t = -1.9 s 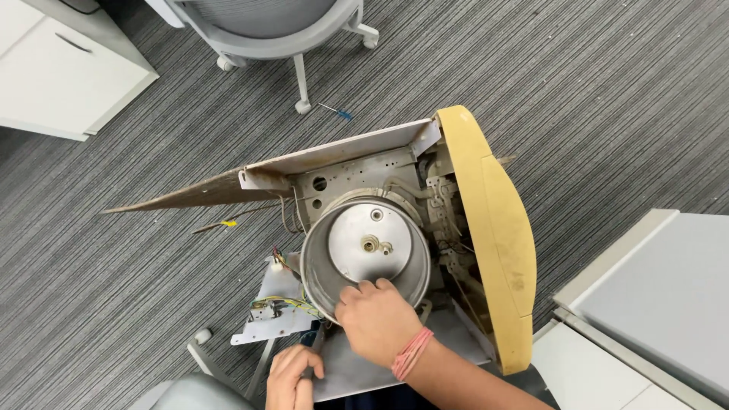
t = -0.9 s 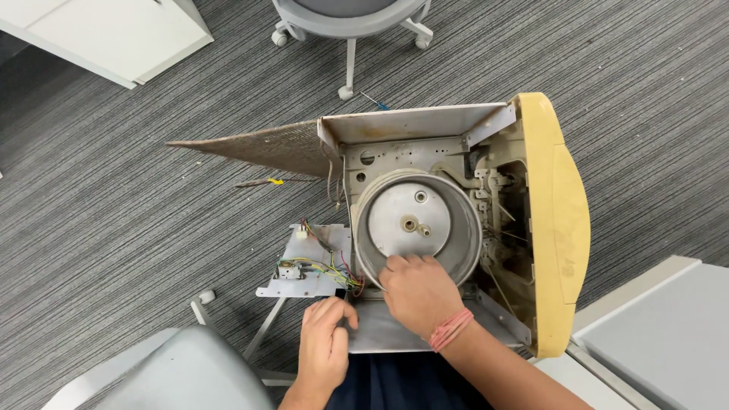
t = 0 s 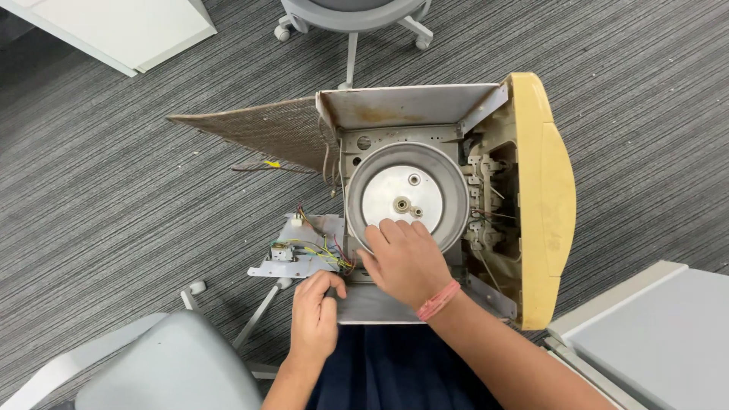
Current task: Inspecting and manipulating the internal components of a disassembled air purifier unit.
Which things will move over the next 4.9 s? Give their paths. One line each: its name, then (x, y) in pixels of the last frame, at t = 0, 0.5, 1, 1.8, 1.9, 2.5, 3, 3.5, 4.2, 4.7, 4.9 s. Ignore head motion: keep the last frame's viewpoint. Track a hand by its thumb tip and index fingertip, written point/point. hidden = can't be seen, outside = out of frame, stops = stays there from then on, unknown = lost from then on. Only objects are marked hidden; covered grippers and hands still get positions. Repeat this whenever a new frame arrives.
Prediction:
disassembled appliance with yellow front panel and steel tank: (431, 205) (430, 203) (429, 207) (429, 219) (429, 221) (429, 204) (430, 201) (430, 207) (443, 218) (434, 212) (431, 210)
small translucent white plastic piece: hidden (571, 306) (558, 267) (551, 246) (552, 245) (543, 243) (543, 243) (547, 250) (553, 257) (546, 253) (545, 254)
left hand: (331, 299)/(337, 295) (330, 297)/(339, 295) (330, 299)/(338, 297) (325, 300)/(336, 297) (325, 301)/(337, 296) (326, 300)/(335, 292) (349, 302)/(353, 291) (489, 264)/(487, 260) (480, 257)/(462, 233) (474, 259)/(460, 240) (473, 249)/(465, 247)
right hand: (366, 256)/(378, 246) (550, 278)/(552, 295) (538, 249)/(545, 257) (521, 239)/(541, 250) (521, 240)/(539, 250) (511, 227)/(533, 244) (510, 231)/(532, 244) (521, 229)/(536, 248) (531, 233)/(542, 244) (524, 232)/(535, 243) (524, 232)/(535, 245)

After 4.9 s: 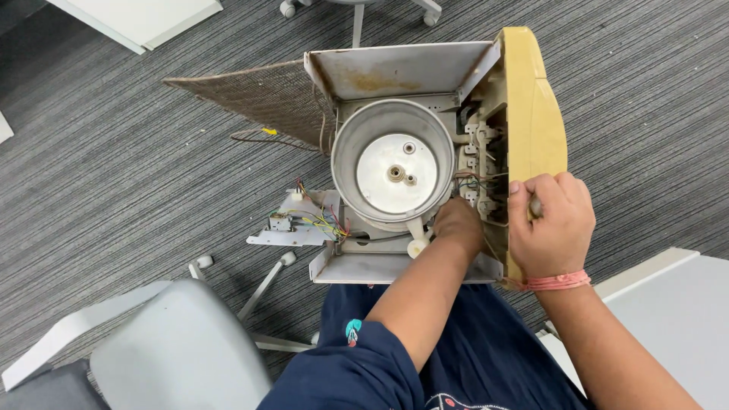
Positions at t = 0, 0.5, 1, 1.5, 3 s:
left hand: (471, 218)/(463, 216) (468, 228)/(460, 218) (477, 189)/(461, 170) (483, 190)/(467, 170) (489, 203)/(475, 179)

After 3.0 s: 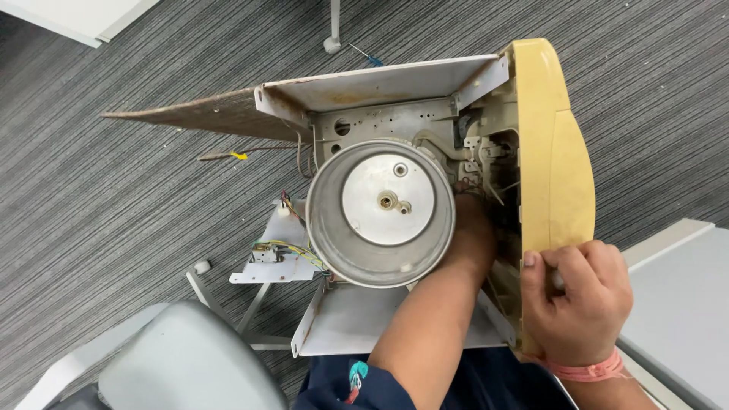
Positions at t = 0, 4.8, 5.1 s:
disassembled appliance with yellow front panel and steel tank: (419, 207) (425, 191) (426, 171)
small translucent white plastic piece: (558, 279) (582, 302) (572, 285)
left hand: (496, 226)/(480, 197) (471, 142)/(452, 140) (471, 143)/(458, 148)
right hand: (532, 254)/(547, 268) (564, 271)/(559, 295) (555, 257)/(558, 267)

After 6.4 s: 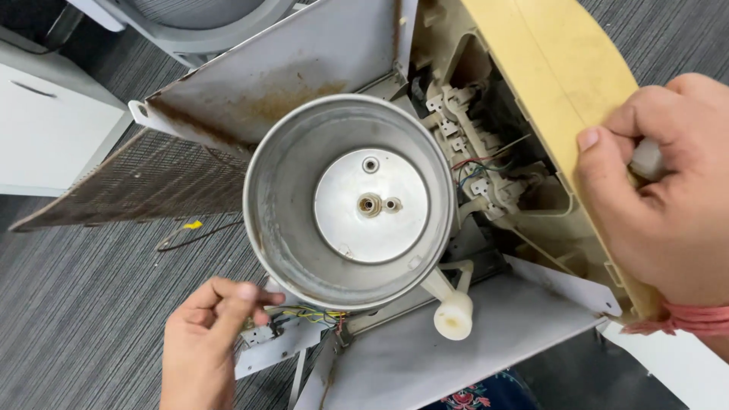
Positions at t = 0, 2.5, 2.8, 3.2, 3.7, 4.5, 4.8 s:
disassembled appliance with yellow front panel and steel tank: (393, 199) hidden (391, 204) (391, 204) (374, 231) (358, 221) (361, 221)
small translucent white plastic piece: (647, 158) hidden (616, 228) (304, 402) hidden hidden hidden
left hand: (240, 287)/(256, 281) (351, 334)/(335, 285) (357, 373)/(331, 316) (281, 360)/(323, 341) (293, 320)/(245, 245) (273, 313)/(234, 237) (276, 313)/(239, 238)

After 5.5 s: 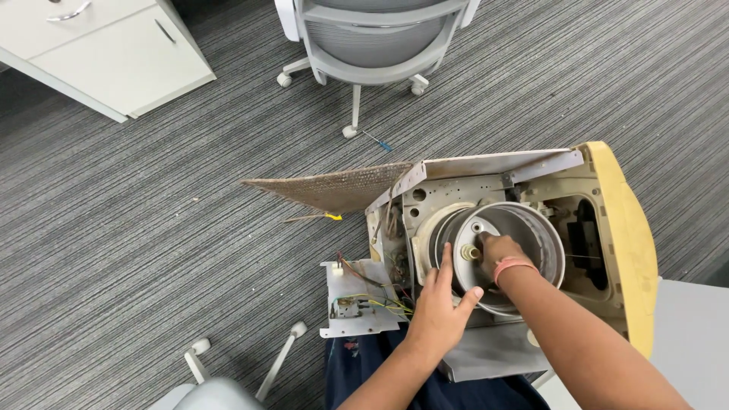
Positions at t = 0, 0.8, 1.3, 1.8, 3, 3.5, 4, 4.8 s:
right hand: (492, 264)/(483, 241) (485, 256)/(485, 253) (487, 249)/(481, 242) (491, 246)/(492, 243) (478, 263)/(481, 255) (493, 256)/(479, 241) (486, 254)/(483, 247) (485, 252)/(489, 241)

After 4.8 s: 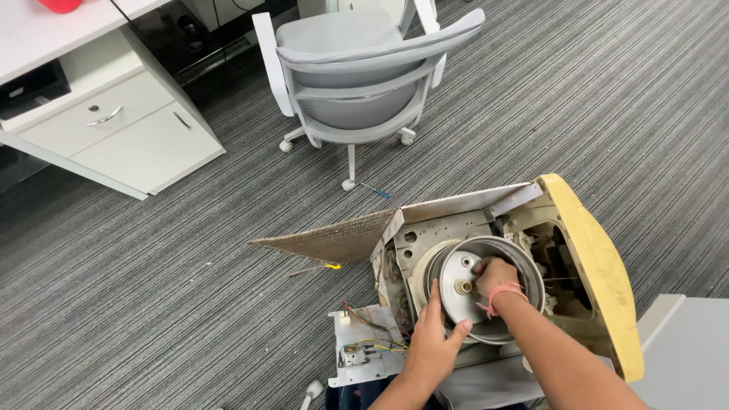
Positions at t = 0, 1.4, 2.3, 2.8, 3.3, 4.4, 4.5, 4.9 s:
disassembled appliance with yellow front panel and steel tank: (499, 289) (501, 287) (403, 330) (330, 363) (330, 363) (330, 363) (524, 328) (507, 303)
small cream plastic nozzle fitting: hidden hidden hidden hidden (402, 357) (418, 344) (420, 347) (423, 349)

